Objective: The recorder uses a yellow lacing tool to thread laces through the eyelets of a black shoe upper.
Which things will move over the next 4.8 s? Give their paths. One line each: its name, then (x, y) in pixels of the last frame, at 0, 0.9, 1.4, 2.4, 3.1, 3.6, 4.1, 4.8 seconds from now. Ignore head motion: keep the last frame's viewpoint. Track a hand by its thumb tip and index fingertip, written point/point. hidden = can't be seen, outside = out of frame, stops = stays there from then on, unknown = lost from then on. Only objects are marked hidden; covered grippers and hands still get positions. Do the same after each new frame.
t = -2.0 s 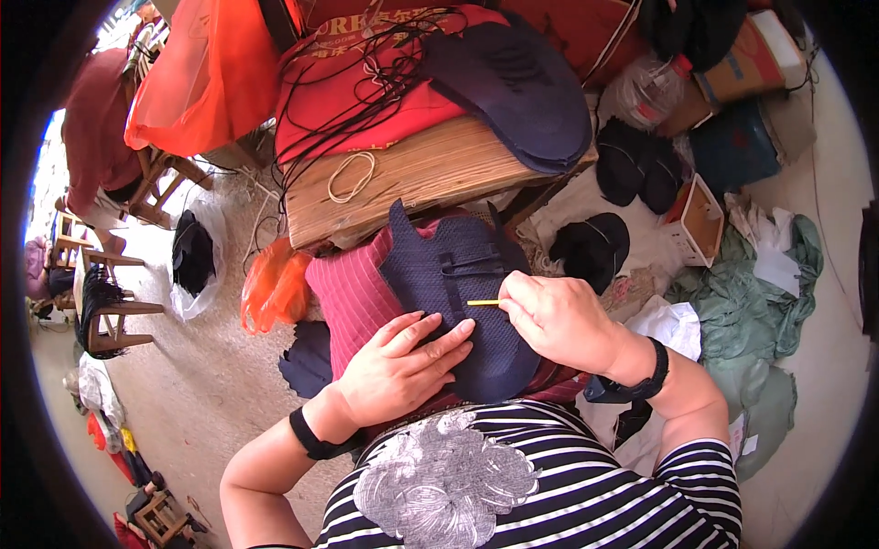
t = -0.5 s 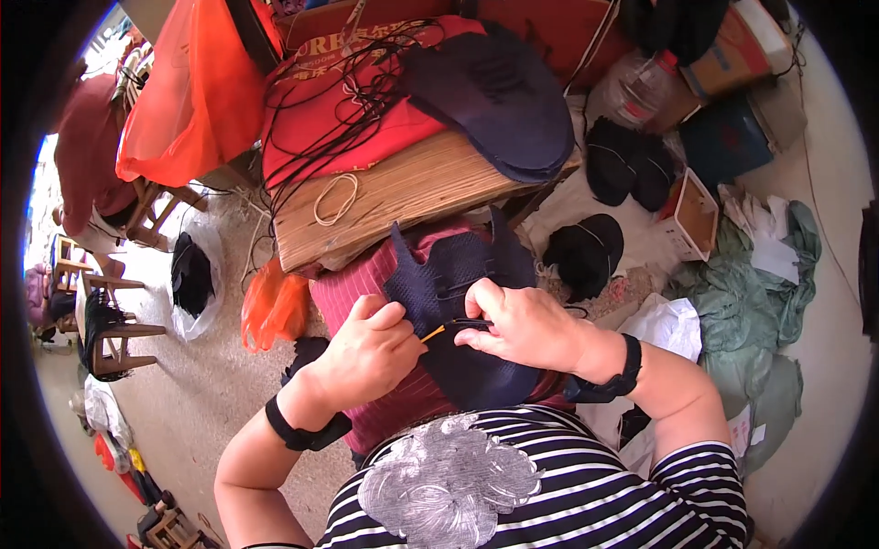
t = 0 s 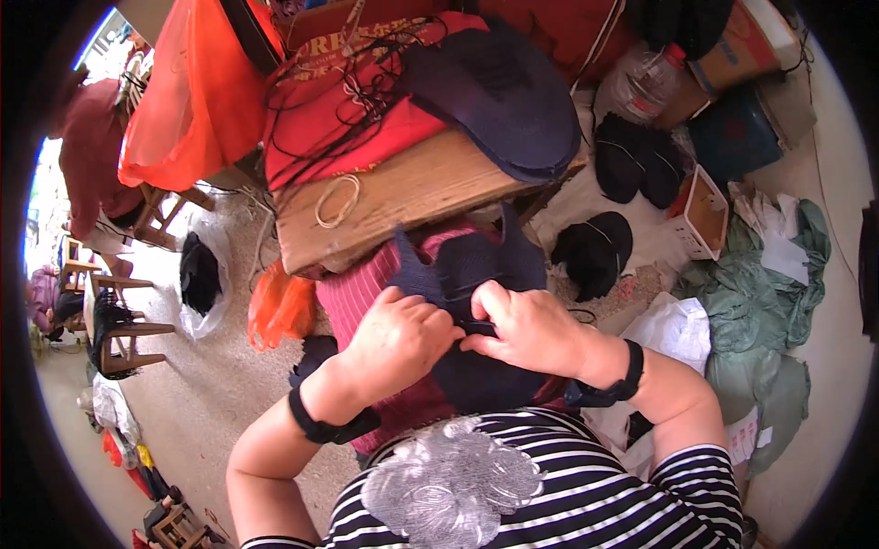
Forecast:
yellow lacing tool: (371, 333) (273, 323) (328, 325) (478, 325) (459, 325) (457, 324) (480, 312) (523, 296)
black shoelace: (467, 292) (391, 324) (380, 324) (469, 293) (449, 290) (445, 290) (441, 285) (447, 319)
left hand: (459, 343)/(432, 345) (263, 322)/(280, 330) (231, 327)/(240, 306) (457, 344)/(433, 349) (437, 345)/(416, 356) (437, 344)/(417, 356) (477, 331)/(455, 336) (459, 403)/(486, 357)
right hand: (472, 348)/(486, 311) (501, 364)/(504, 309) (504, 357)/(518, 290) (511, 301)/(515, 288) (516, 293)/(531, 255) (495, 329)/(496, 297) (497, 308)/(498, 299) (544, 290)/(543, 293)

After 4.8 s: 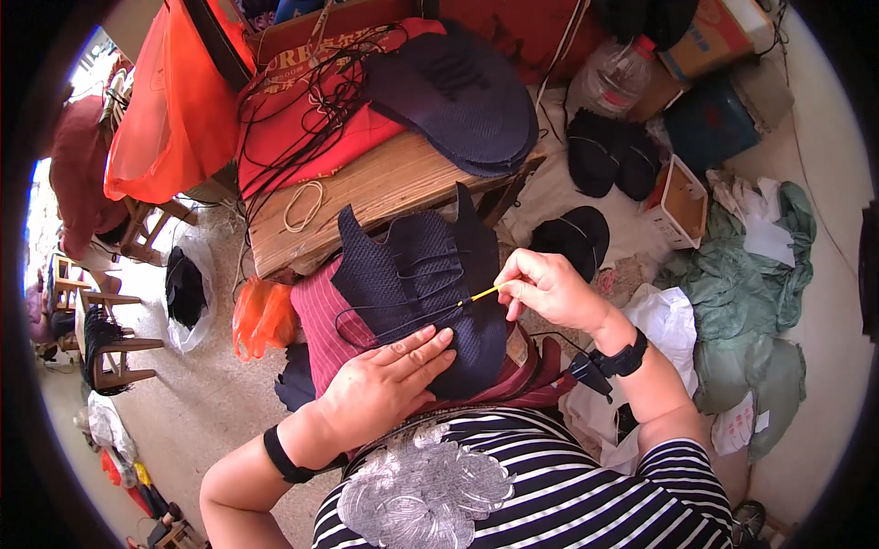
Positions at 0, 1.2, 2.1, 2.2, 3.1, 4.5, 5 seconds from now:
yellow lacing tool: (486, 292) (480, 296) (526, 276) (526, 272) (610, 166) (366, 298) (397, 325)
black shoelace: (412, 318) (411, 320) (452, 312) (451, 311) (485, 292) (437, 294) (438, 282)
left hand: (428, 402)/(451, 355) (422, 409)/(445, 363) (416, 408)/(433, 363) (416, 408)/(433, 364) (419, 402)/(439, 363) (361, 322)/(380, 312) (380, 344)/(385, 329)
right hand: (507, 285)/(506, 288) (497, 286)/(476, 293) (533, 283)/(535, 293) (546, 271)/(521, 268) (608, 178)/(583, 171) (441, 359)/(435, 355) (452, 332)/(450, 315)

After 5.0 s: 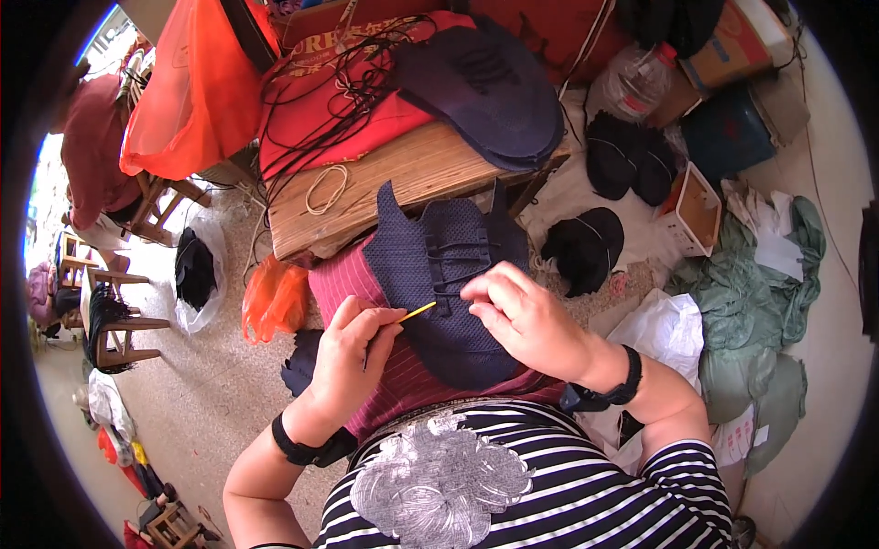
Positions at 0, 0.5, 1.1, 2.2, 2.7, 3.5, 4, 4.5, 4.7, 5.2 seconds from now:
yellow lacing tool: (415, 313) (419, 311) (419, 309) (455, 298) (459, 305) (486, 270) (556, 243) (584, 199) (557, 207) (482, 299)
black shoelace: (459, 272) (451, 270) (450, 268) (447, 278) (447, 284) (446, 286) (473, 276) (484, 282) (483, 281) (463, 292)
left hand: (397, 330)/(403, 316) (393, 321)/(402, 310) (394, 320)/(401, 308) (438, 319)/(419, 317) (453, 334)/(422, 317) (446, 352)/(443, 333) (441, 310)/(422, 321) (433, 342)/(427, 315) (432, 345)/(435, 316) (436, 337)/(430, 317)
right hand: (471, 322)/(470, 305) (464, 319)/(469, 293) (462, 324)/(466, 293) (474, 295)/(476, 286) (471, 311)/(499, 298) (470, 291)/(465, 281) (528, 250)/(530, 244) (565, 217)/(546, 207) (549, 226)/(543, 210) (505, 309)/(496, 300)

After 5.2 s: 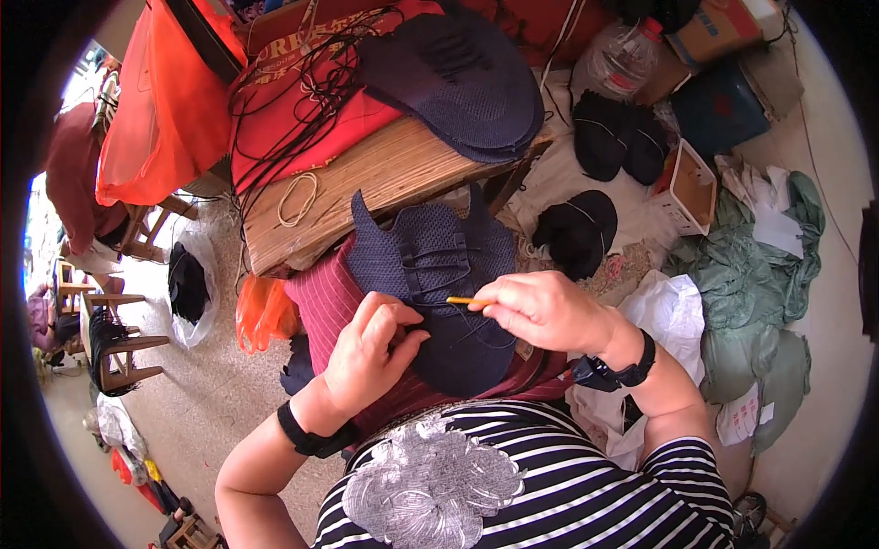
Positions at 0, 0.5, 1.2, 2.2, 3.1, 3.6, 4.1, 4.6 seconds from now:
dark navy mesh shoe upper: (442, 291) (442, 289) (450, 290) (445, 296) (442, 299) (441, 296) (429, 297) (426, 298)
yellow lacing tool: (466, 301) (518, 226) (510, 228) (489, 283) (485, 285) (463, 292) (419, 311) (355, 335)
black shoelace: (445, 295) (463, 291) (458, 289) (467, 306) (469, 309) (448, 283) (433, 287) (419, 302)
left hand: (422, 341)/(414, 322) (411, 358)/(414, 331) (414, 357)/(415, 315) (433, 377)/(452, 316) (431, 375)/(457, 325) (426, 369)/(457, 323) (420, 321)/(404, 298) (349, 352)/(332, 362)
right hand: (491, 310)/(480, 301) (523, 247)/(513, 247) (522, 249)/(518, 243) (511, 287)/(501, 280) (510, 286)/(502, 278) (486, 292)/(488, 290) (454, 293)/(463, 307) (458, 265)/(470, 299)

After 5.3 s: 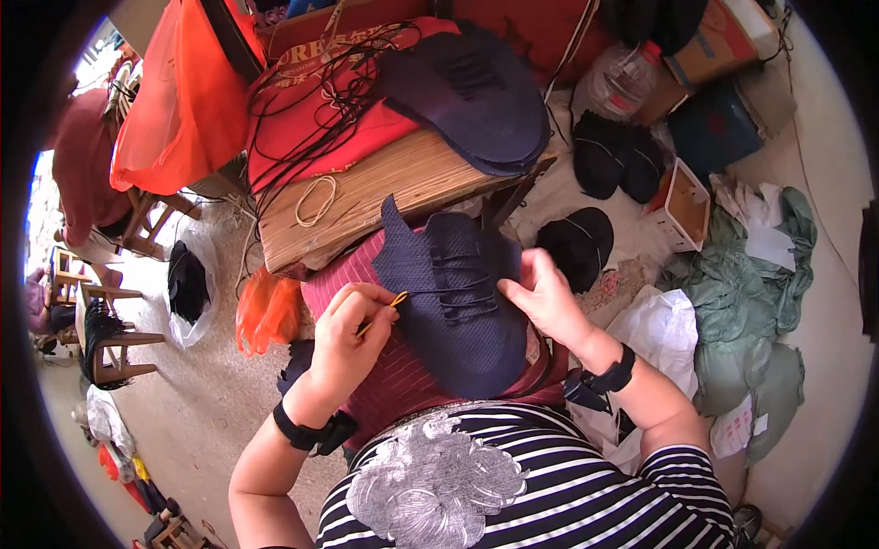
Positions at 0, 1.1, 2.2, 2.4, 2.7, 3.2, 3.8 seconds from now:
yellow lacing tool: (396, 302) (410, 299) (417, 292) (422, 287) (444, 277) (455, 273) (454, 272)
left hand: (386, 310)/(378, 319) (396, 317)/(395, 310) (400, 308)/(388, 301) (404, 303)/(391, 298) (422, 294)/(410, 289) stops
right hand: (500, 280)/(506, 262) (465, 343)/(451, 288) (457, 292)/(459, 268) (455, 288)/(455, 268) (458, 274)/(464, 264) (466, 275)/(469, 268) (461, 277)/(460, 263)

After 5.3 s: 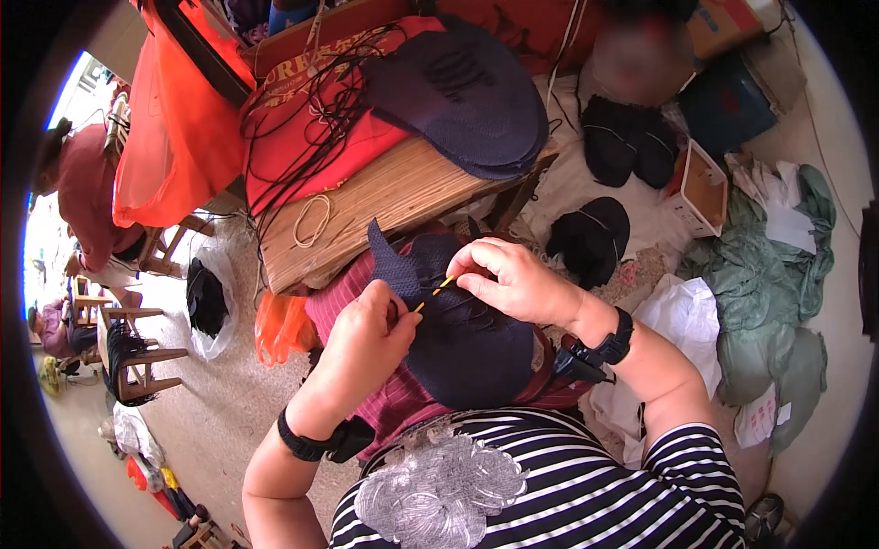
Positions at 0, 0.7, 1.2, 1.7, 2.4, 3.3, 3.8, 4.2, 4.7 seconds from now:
yellow lacing tool: (437, 291) (454, 282) (470, 259) (472, 254) (463, 252) (483, 254) (463, 247) (484, 232) (463, 245)
black shoelace: (459, 307) (460, 311) (463, 307) (454, 302) (435, 290) (447, 299) stops
left hand: (411, 316)/(394, 315) (431, 319)/(412, 305) (434, 325)/(414, 305) (392, 297)/(371, 249) (438, 323)/(430, 313) (426, 327)/(395, 287) (418, 332)/(394, 293) (417, 339)/(400, 293) (418, 341)/(400, 290)
right hand: (461, 283)/(460, 273) (457, 279)/(458, 281) (483, 249)/(473, 251) (456, 269)/(449, 268) (447, 263)/(439, 266) (467, 260)/(461, 261) (459, 264)/(462, 257) (472, 253)/(475, 250) (469, 269)/(477, 260)

